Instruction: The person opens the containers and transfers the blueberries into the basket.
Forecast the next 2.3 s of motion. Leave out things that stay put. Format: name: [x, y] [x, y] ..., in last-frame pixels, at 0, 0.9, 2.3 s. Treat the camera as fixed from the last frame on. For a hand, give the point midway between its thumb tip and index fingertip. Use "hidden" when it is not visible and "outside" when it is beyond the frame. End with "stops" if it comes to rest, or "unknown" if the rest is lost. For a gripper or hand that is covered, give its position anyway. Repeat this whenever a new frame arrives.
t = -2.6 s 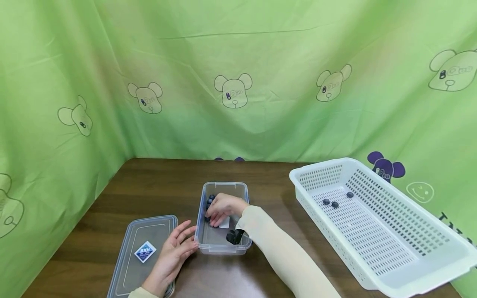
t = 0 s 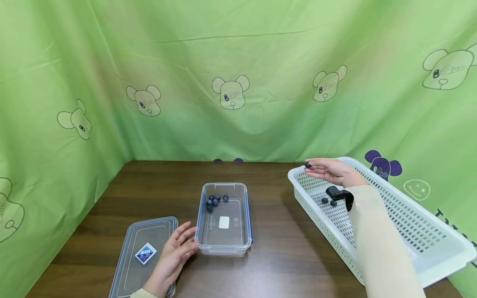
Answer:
blueberry: [308, 165] [331, 193] hidden
right hand: [322, 162] [342, 191] [288, 171]

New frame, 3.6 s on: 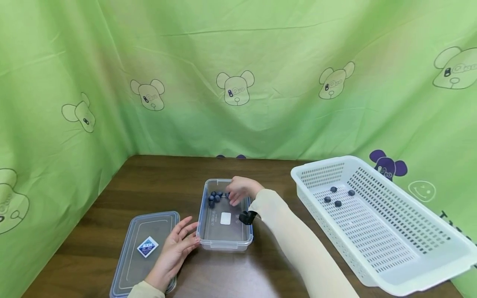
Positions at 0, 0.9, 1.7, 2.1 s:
blueberry: [217, 199] [218, 201] [221, 190] [228, 180]
right hand: [240, 190] [234, 199] [233, 189] [241, 179]

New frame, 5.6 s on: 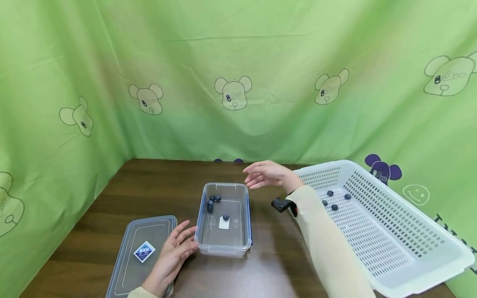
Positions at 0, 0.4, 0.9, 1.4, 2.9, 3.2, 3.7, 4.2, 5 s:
blueberry: [225, 217] [225, 217] [225, 217] [224, 218] [234, 190] [238, 183] [253, 175] [277, 168] [321, 172]
right hand: [259, 172] [237, 192] [232, 210] [235, 219] [246, 187] [251, 181] [267, 173] [290, 166] [334, 171]

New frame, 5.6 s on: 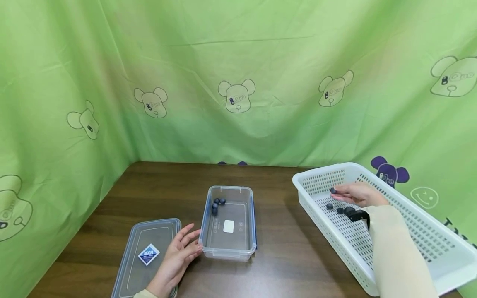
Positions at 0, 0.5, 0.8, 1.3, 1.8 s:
blueberry: [333, 190] [326, 200] [317, 202] [317, 202] hidden
right hand: [345, 189] [340, 197] [341, 196] [336, 173] [304, 165]

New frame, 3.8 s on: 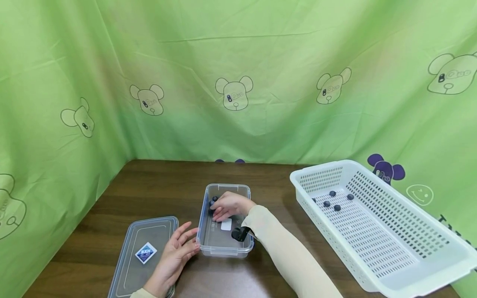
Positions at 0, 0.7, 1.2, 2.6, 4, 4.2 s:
blueberry: [211, 212] [209, 216] [213, 202] [288, 169] [323, 196] [323, 196]
right hand: [224, 210] [221, 213] [227, 199] [302, 166] [337, 189] [336, 181]

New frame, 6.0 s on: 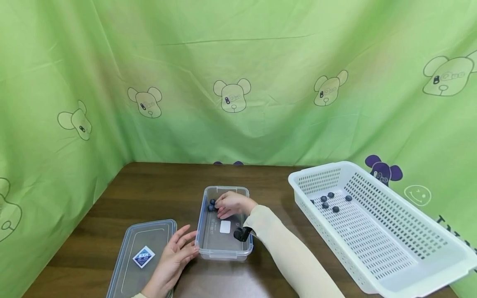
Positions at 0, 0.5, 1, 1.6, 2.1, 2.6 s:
blueberry: [217, 205] [214, 209] [213, 202] [227, 186] [249, 175] [290, 165]
right hand: [228, 206] [226, 209] [225, 202] [239, 188] [261, 175] [304, 165]

